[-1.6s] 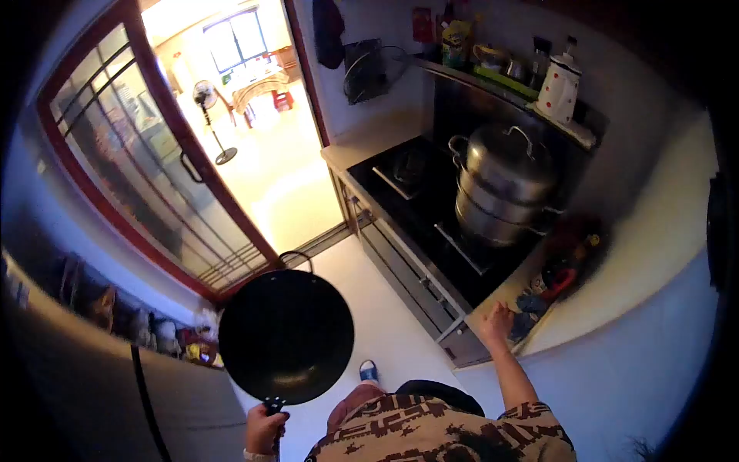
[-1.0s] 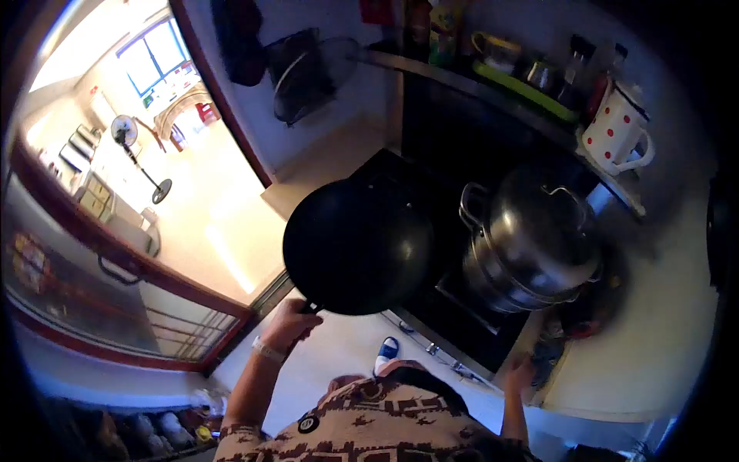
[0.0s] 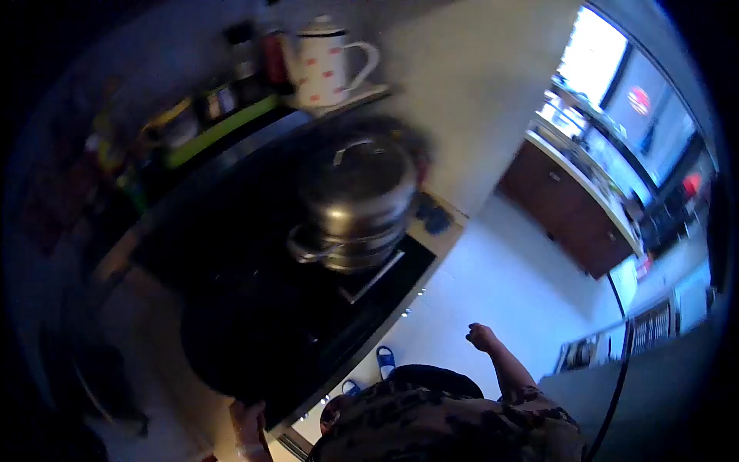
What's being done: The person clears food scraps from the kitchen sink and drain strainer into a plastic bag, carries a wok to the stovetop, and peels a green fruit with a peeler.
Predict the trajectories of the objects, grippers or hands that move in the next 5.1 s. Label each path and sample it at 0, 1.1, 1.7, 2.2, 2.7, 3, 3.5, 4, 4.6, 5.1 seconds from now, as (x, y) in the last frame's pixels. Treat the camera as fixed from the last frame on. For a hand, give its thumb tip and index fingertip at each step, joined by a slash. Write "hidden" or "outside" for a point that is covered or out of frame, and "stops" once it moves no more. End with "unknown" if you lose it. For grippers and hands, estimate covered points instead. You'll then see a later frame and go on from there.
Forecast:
white dish of chopped pale vegetables: hidden (524, 117) (524, 117) (524, 117) (524, 117) (523, 119) (561, 129) (611, 175) (621, 207) (620, 208)
left hand: (263, 407)/(255, 404) (502, 267)/(488, 262) (555, 186)/(550, 183) (554, 152)/(550, 155) (532, 123)/(531, 127) (523, 124)/(521, 122) (556, 130)/(555, 131) (602, 160)/(599, 164) (580, 154)/(577, 157) (542, 132)/(543, 135)
right hand: (465, 338)/(468, 327) (537, 323)/(535, 324) (567, 293)/(565, 297) (577, 257)/(577, 259) (575, 170)/(575, 171) (575, 162)/(576, 165) (578, 147)/(577, 150) (612, 181)/(611, 181) (618, 209)/(619, 211) (621, 212)/(616, 217)

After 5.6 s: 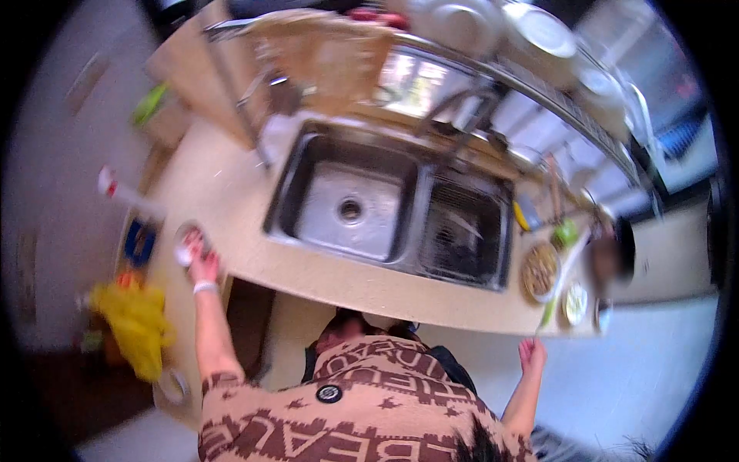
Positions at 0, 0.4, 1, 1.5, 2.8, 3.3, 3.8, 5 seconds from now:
small bowl of raw meat: (191, 244) (209, 236) (566, 315) (604, 317) hidden hidden (598, 313) (598, 313)
green fruit: (565, 234) (565, 234) (565, 234) (565, 234) (564, 233) (544, 293) (337, 288) (223, 238)
metal scraper with yellow handle: (527, 213) (527, 213) (527, 213) (527, 213) (527, 213) (527, 213) (527, 213) (498, 203)
left hand: (199, 245)/(195, 243) (208, 239)/(215, 240) (553, 315)/(549, 309) (498, 319)/(496, 295) (471, 311)/(464, 305) (525, 308)/(506, 289) (337, 285)/(317, 270) (293, 130)/(246, 118)
right hand: (536, 339)/(532, 338) (525, 324)/(520, 323) (573, 320)/(564, 304) (596, 325)/(594, 323) (570, 220)/(567, 224) (544, 311)/(548, 267) (453, 282)/(452, 264) (502, 214)/(504, 215)

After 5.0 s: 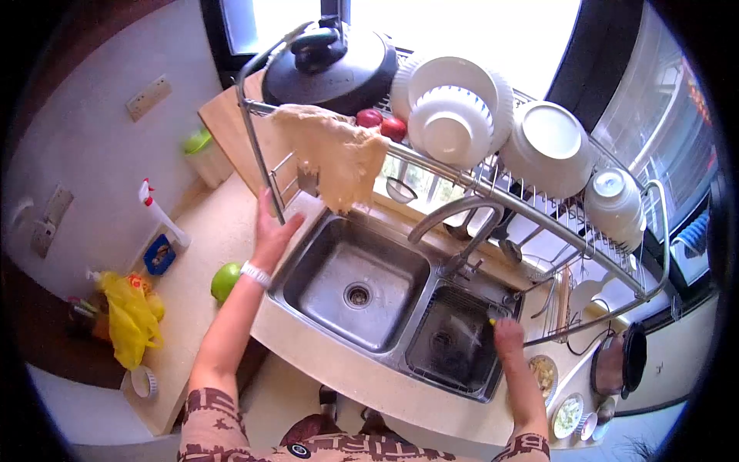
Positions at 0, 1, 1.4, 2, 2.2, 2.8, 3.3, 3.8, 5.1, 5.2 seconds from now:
beige dishcloth: (333, 154) (380, 300) (359, 326) (398, 340) (371, 339) (397, 301) (385, 364) (368, 341) (389, 374) (394, 381)
metal scraper with yellow handle: (498, 314) (424, 310) (410, 350) (421, 340) (456, 329) (427, 351) (440, 316) (455, 334) (585, 379) (594, 362)
left hand: (299, 214)/(266, 192) (413, 350)/(414, 314) (356, 268)/(365, 289) (400, 329)/(407, 327) (369, 316)/(380, 318) (423, 336)/(415, 320) (397, 350)/(405, 342) (408, 387)/(416, 368) (419, 350)/(408, 363) (422, 353)/(413, 365)
right hand: (499, 325)/(501, 327) (434, 322)/(414, 315) (453, 346)/(436, 341) (466, 329)/(447, 324) (494, 324)/(476, 314) (449, 339)/(437, 336) (483, 316)/(469, 306) (447, 370)/(447, 363) (599, 385)/(595, 384) (608, 368)/(604, 368)

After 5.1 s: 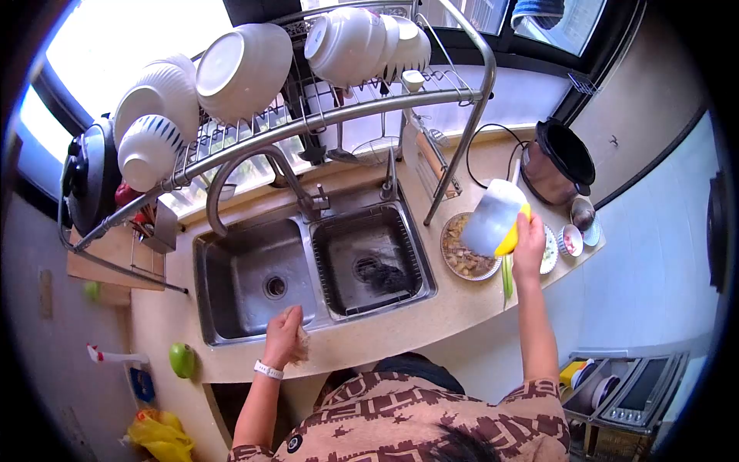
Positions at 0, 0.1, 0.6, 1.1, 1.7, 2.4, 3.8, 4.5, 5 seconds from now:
beige dishcloth: (297, 343) (306, 346) (152, 148) hidden hidden hidden hidden (239, 110) (239, 110)
metal scraper with yellow handle: (497, 218) (498, 193) (485, 227) (530, 340) (603, 434) hidden hidden hidden hidden
left hand: (299, 309)/(303, 324) (303, 309)/(309, 322) (135, 94)/(130, 80) (234, 97)/(217, 98) (562, 295)/(553, 285) (620, 334)/(620, 329) (616, 360)/(612, 360) outside outside
right hand: (519, 214)/(516, 216) (519, 189)/(518, 191) (509, 217)/(502, 220) (545, 342)/(542, 340) (596, 450)/(597, 447) unknown

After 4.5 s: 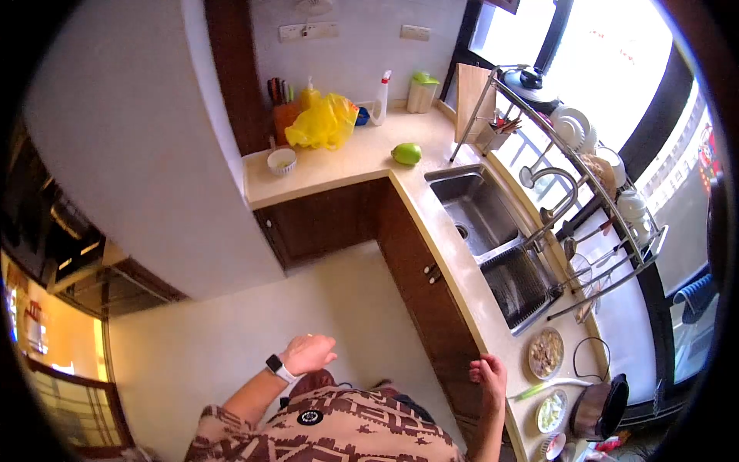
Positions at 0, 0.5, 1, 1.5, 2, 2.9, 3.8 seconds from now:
yellow plastic bag: (322, 121) (322, 121) (322, 121) (334, 107) (418, 82) (520, 253) (501, 173)
left hand: (333, 359)/(324, 351) (328, 237)/(318, 231) (330, 133)/(320, 100) (327, 98)/(329, 89) (410, 55)/(409, 53) (447, 145)/(457, 139) (465, 75)/(454, 75)
right hand: (484, 361)/(483, 356) (440, 213)/(439, 213) (408, 155)/(412, 138) (403, 151)/(413, 130) (422, 102)/(445, 91) (528, 271)/(530, 271) (413, 151)/(413, 130)

